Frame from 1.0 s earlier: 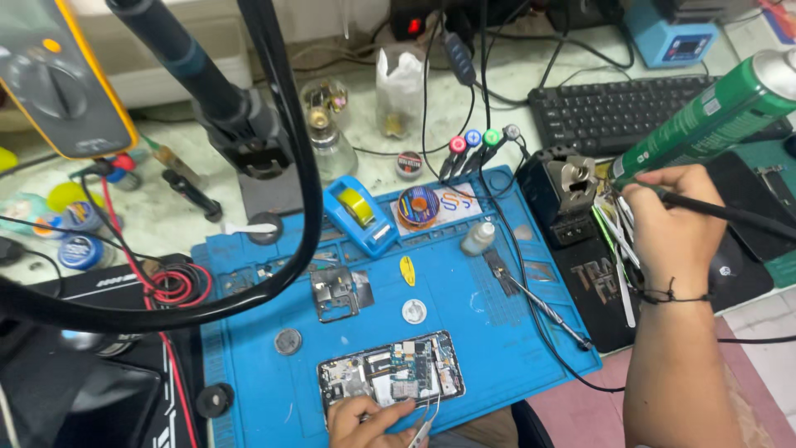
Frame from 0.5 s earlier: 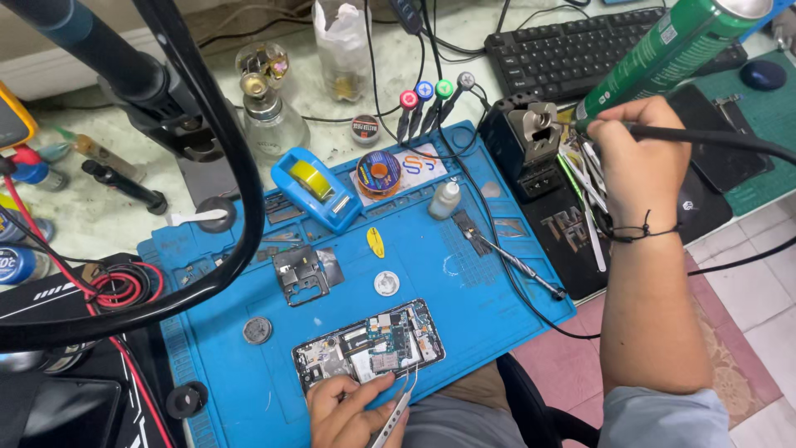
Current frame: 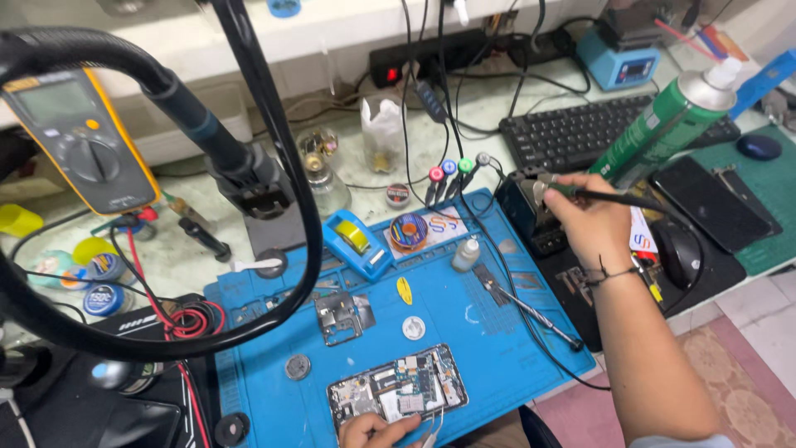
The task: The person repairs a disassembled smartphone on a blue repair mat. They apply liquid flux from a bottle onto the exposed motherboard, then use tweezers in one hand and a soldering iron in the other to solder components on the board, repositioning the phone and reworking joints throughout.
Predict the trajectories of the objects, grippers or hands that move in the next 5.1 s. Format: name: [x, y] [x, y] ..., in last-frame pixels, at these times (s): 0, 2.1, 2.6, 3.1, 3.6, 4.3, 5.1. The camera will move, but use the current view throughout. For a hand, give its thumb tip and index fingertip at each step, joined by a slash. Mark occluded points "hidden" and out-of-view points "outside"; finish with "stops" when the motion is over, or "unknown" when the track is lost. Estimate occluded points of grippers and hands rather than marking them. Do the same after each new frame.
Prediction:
green-handled soldering iron: [577, 192] hidden hidden hidden hidden hidden [703, 281]
curved metal tweezers: [429, 439] [384, 431] outside outside outside stops
left hand: [419, 435]/[417, 413] [421, 412]/[411, 413] outside outside outside outside outside

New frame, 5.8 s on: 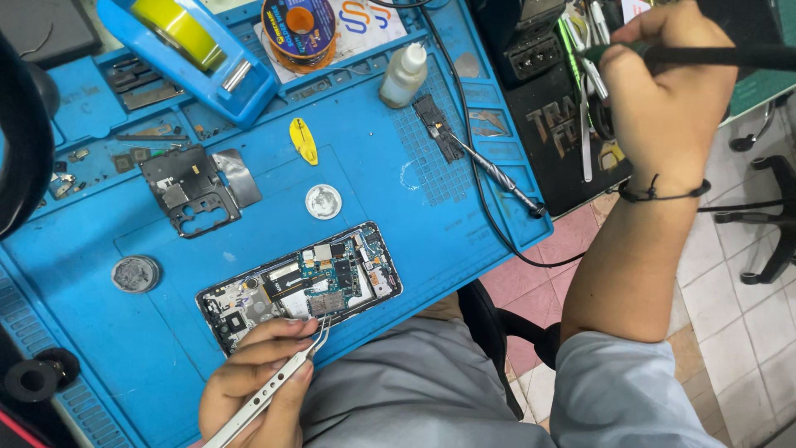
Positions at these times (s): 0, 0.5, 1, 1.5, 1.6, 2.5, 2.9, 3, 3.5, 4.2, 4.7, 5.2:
green-handled soldering iron: [634, 55] [635, 51] [665, 64] outside outside outside outside outside outside hidden hidden [522, 260]
curved metal tweezers: [259, 401] [263, 400] [267, 397] [267, 398] [266, 398] [278, 398] [286, 392] [285, 391] [287, 391] [270, 401] [281, 429] [332, 437]
left hand: [307, 363]/[278, 369] [309, 362]/[280, 367] [309, 359]/[282, 365] [316, 358]/[288, 366] [316, 356]/[289, 365] [322, 363]/[289, 370] [324, 365]/[289, 367] [324, 365]/[288, 368] [326, 367]/[290, 370] [318, 357]/[290, 365] [339, 362]/[310, 365] [365, 370]/[349, 381]
right hand: [623, 75]/[626, 60] [633, 50]/[629, 52] [679, 56]/[671, 57] outside outside [553, 86]/[537, 72] [540, 83]/[540, 70] [540, 84]/[541, 70] [536, 94]/[527, 71] outside [610, 163]/[612, 154] [542, 264]/[532, 237]

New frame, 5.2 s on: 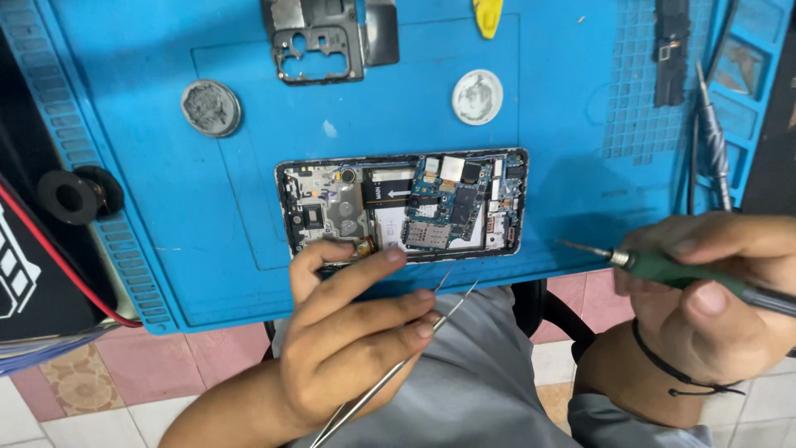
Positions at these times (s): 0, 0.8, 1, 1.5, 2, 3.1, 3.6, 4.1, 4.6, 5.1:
green-handled soldering iron: [684, 274] [646, 284] [640, 282] [612, 276] [602, 276] [596, 273] [594, 272] [593, 273] [602, 276] [603, 270]
curved metal tweezers: [379, 383] [460, 334] [466, 327] [463, 322] [467, 323] [470, 312] [471, 318] [471, 318] [470, 322] [463, 319]
left hand: [430, 322]/[417, 333] [470, 326]/[455, 334] [467, 315]/[456, 325] [466, 316]/[451, 322] [465, 314]/[448, 324] [467, 306]/[452, 314] [463, 315]/[448, 324] stops
right hand: [705, 287]/[697, 247] [607, 291]/[627, 250] [596, 292]/[613, 252] [572, 295]/[586, 248] [560, 298]/[574, 253] [554, 295]/[568, 248] [553, 292]/[572, 253] [553, 294]/[574, 257] [563, 294]/[587, 252] [567, 279]/[579, 243]

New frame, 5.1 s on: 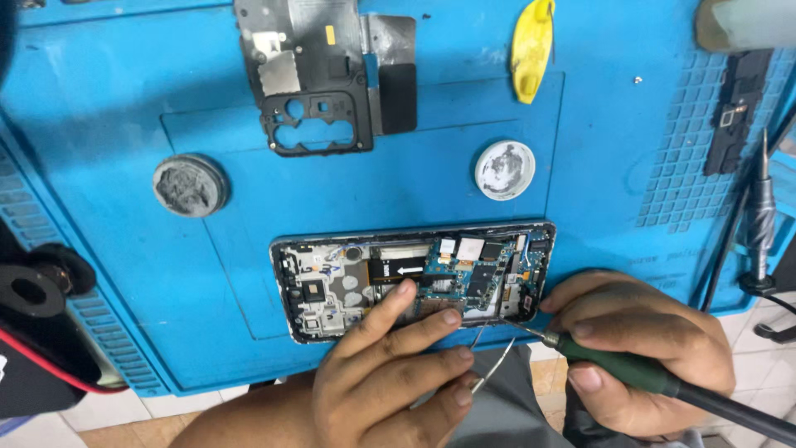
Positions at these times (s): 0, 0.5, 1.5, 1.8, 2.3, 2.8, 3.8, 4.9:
green-handled soldering iron: [624, 366] [633, 361] [584, 397] [577, 395] [574, 392] [586, 394] [584, 396] [578, 391]
curved metal tweezers: [470, 391] [441, 419] [448, 414] [446, 415] [462, 402] stops
right hand: [581, 355]/[598, 320] [579, 351]/[612, 322] [539, 373]/[596, 351] [534, 374]/[586, 351] [533, 372]/[584, 350] [553, 375]/[606, 361] [550, 379]/[605, 359] [538, 376]/[592, 354]

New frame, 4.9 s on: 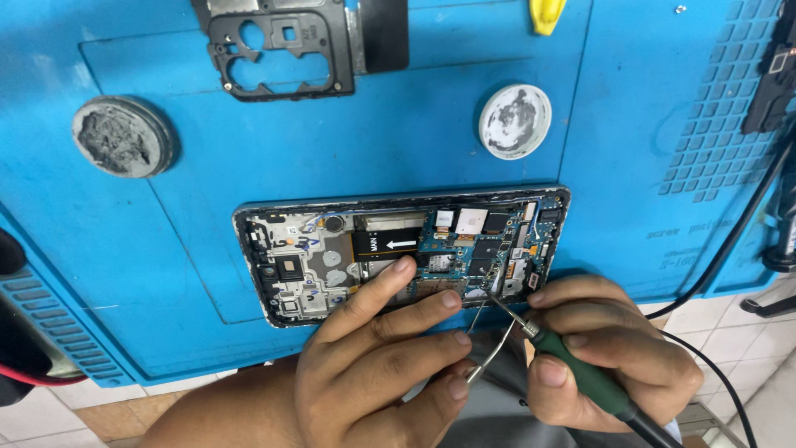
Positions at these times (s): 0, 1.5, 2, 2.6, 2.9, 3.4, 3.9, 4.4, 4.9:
right hand: [539, 355]/[598, 331] [541, 355]/[599, 337] [537, 360]/[595, 336] [535, 355]/[587, 338] stops

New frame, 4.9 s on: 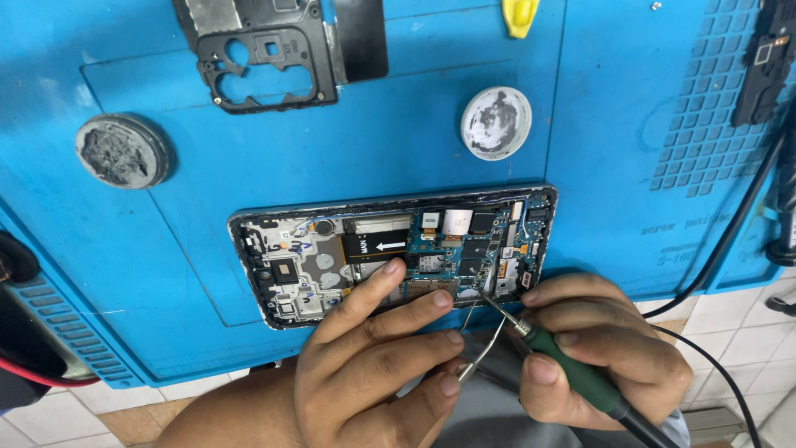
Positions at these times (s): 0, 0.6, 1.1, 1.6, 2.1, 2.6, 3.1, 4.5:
green-handled soldering iron: [575, 371] [576, 371] [579, 372] [574, 371] [576, 370] [637, 351] [657, 315] [701, 294]
curved metal tweezers: [455, 382] [455, 383] [455, 383] [454, 382] [453, 382] outside [139, 304] outside
left hand: [457, 366]/[439, 381] [457, 367]/[440, 381] [459, 367]/[434, 385] [458, 365]/[438, 385] [456, 367]/[435, 385] [429, 404]/[401, 437] [225, 387]/[206, 321] [199, 225]/[132, 228]
right hand: [532, 354]/[583, 332] [530, 356]/[589, 333] [539, 353]/[589, 333] [530, 358]/[578, 333] [532, 351]/[582, 329] [604, 335]/[639, 314] [635, 308]/[647, 289] [687, 295]/[693, 275]

